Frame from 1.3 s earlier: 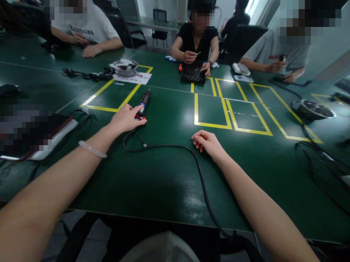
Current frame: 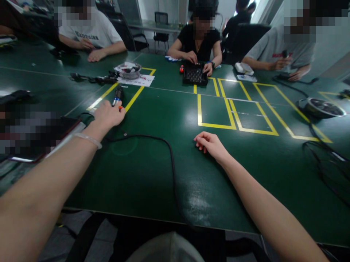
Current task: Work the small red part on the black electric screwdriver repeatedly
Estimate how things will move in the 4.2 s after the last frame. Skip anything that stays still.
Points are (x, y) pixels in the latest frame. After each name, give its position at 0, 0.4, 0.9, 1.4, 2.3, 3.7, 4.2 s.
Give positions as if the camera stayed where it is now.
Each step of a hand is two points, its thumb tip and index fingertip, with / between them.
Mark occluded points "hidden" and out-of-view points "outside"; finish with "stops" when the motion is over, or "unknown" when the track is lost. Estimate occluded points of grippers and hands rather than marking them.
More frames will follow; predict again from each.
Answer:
black electric screwdriver: (117, 98) (144, 112) (180, 127) (181, 130) (182, 130) stops
small red part: (120, 108) (146, 123) (186, 143) (192, 144) (188, 147) (186, 149) (182, 147)
left hand: (124, 107)/(121, 104) (151, 123)/(148, 116) (186, 146)/(184, 138) (186, 153)/(186, 135) (187, 154)/(186, 135) (191, 154)/(188, 137) (185, 149)/(186, 135)
right hand: (196, 139)/(195, 141) (197, 137)/(195, 139) (184, 147)/(186, 144) (192, 144)/(192, 141) (188, 149)/(190, 147) (186, 143)/(189, 147) (189, 142)/(188, 143)

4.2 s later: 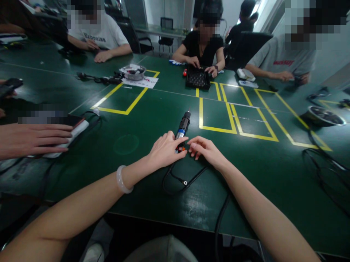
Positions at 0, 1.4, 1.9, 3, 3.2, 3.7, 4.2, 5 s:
black electric screwdriver: (183, 130) (121, 96) (130, 104) (184, 131) stops
small red part: (183, 149) (122, 108) (134, 114) (192, 147) (195, 147) (191, 151) stops
left hand: (186, 151)/(187, 137) (129, 108)/(122, 100) (139, 114)/(136, 109) (189, 154)/(187, 136) (186, 156)/(186, 137) stops
right hand: (190, 144)/(189, 145) (197, 139)/(196, 142) (197, 138)/(195, 141) (191, 150)/(193, 147) (194, 151)/(195, 145) (191, 154)/(192, 149) (191, 153)/(192, 148) (187, 154)/(191, 149)

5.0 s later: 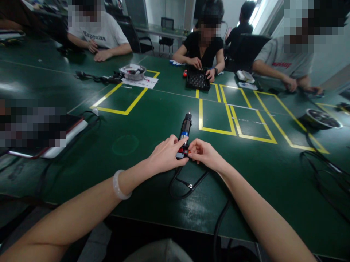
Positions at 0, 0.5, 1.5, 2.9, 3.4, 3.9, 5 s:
black electric screwdriver: (185, 133) (184, 133) (130, 101) (174, 127) (182, 131) stops
small red part: (188, 153) (185, 152) hidden (177, 146) (187, 150) (192, 149) (190, 151)
left hand: (186, 158)/(187, 138) (188, 156)/(188, 137) (132, 112)/(124, 103) (180, 147)/(179, 137) (187, 154)/(188, 139) (187, 159)/(185, 136) (188, 158)/(184, 135)
right hand: (187, 156)/(190, 151) (190, 155)/(188, 150) (195, 144)/(194, 145) (186, 150)/(186, 148) (185, 152)/(189, 152) (192, 150)/(193, 148) (189, 152)/(192, 150)

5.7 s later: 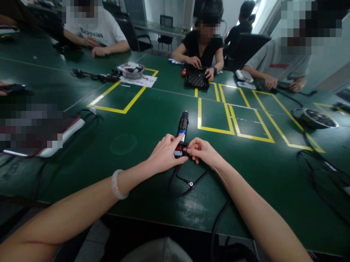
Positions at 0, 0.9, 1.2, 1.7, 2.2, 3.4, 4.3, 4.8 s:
black electric screwdriver: (182, 131) (181, 130) (162, 120) (125, 99) (119, 95) (182, 131) (182, 134) (182, 134)
small red part: (186, 150) (181, 149) (161, 136) (125, 111) (118, 108) (183, 151) (187, 154) (184, 155)
left hand: (186, 158)/(183, 135) (183, 153)/(184, 135) (164, 139)/(164, 123) (132, 111)/(126, 100) (130, 107)/(120, 97) (183, 152)/(184, 138) (184, 160)/(184, 138) (184, 160)/(185, 138)
right hand: (185, 151)/(190, 148) (189, 145)/(189, 147) (194, 141)/(193, 144) (193, 141)/(193, 144) (193, 141)/(192, 144) (181, 153)/(182, 151) (187, 156)/(188, 152) (183, 155)/(188, 152)

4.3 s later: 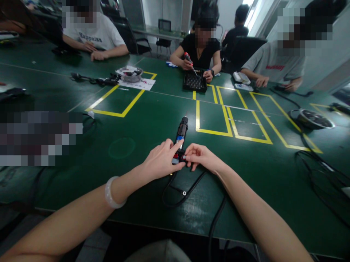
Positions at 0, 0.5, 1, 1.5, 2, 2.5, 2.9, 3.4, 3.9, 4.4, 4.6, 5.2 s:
black electric screwdriver: (180, 137) (181, 137) (181, 136) (176, 134) (138, 109) (125, 100) (124, 100) (146, 118) (182, 135) stops
small red part: (185, 157) (183, 158) (184, 157) (174, 153) (136, 121) (121, 111) (122, 110) (147, 130) (183, 154) stops
left hand: (183, 163)/(182, 141) (183, 163)/(183, 141) (186, 163)/(184, 140) (177, 155)/(179, 137) (140, 123)/(138, 110) (125, 112)/(123, 103) (126, 112)/(123, 104) (151, 132)/(150, 123) (183, 156)/(184, 143) (180, 161)/(183, 141) stops
right hand: (185, 159)/(187, 155) (181, 158)/(186, 155) (184, 157)/(186, 155) (191, 147)/(191, 146) (196, 143)/(196, 142) (196, 144)/(194, 144) (195, 145)/(193, 145) (192, 144)/(191, 145) (180, 156)/(184, 154) (188, 160)/(190, 153) (186, 161)/(188, 155) (184, 159)/(186, 157)

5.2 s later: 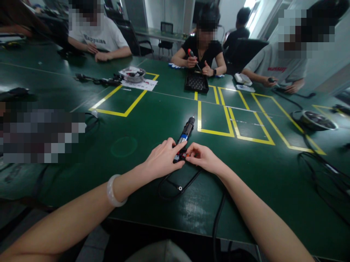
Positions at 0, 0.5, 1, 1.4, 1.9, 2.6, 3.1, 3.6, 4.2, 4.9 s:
black electric screwdriver: (185, 135) (185, 136) (185, 135) (169, 127) (133, 106) (120, 100) (129, 106) (169, 126) (183, 134) (183, 135)
small red part: (186, 156) (184, 156) (183, 154) (165, 144) (143, 128) (119, 110) (129, 116) (170, 142) (188, 151) (187, 153)
left hand: (182, 161)/(186, 142) (182, 161)/(185, 143) (185, 156)/(186, 141) (168, 145)/(170, 130) (133, 118)/(129, 107) (125, 112)/(117, 102) (133, 116)/(129, 110) (173, 144)/(170, 131) (188, 156)/(186, 140) (184, 159)/(185, 138)
right hand: (186, 159)/(188, 156) (185, 159)/(187, 155) (191, 157)/(184, 149) (199, 149)/(194, 141) (197, 148)/(194, 142) (197, 147)/(193, 142) (196, 147)/(192, 142) (188, 149)/(186, 145) (187, 153)/(189, 149) (187, 156)/(187, 153)

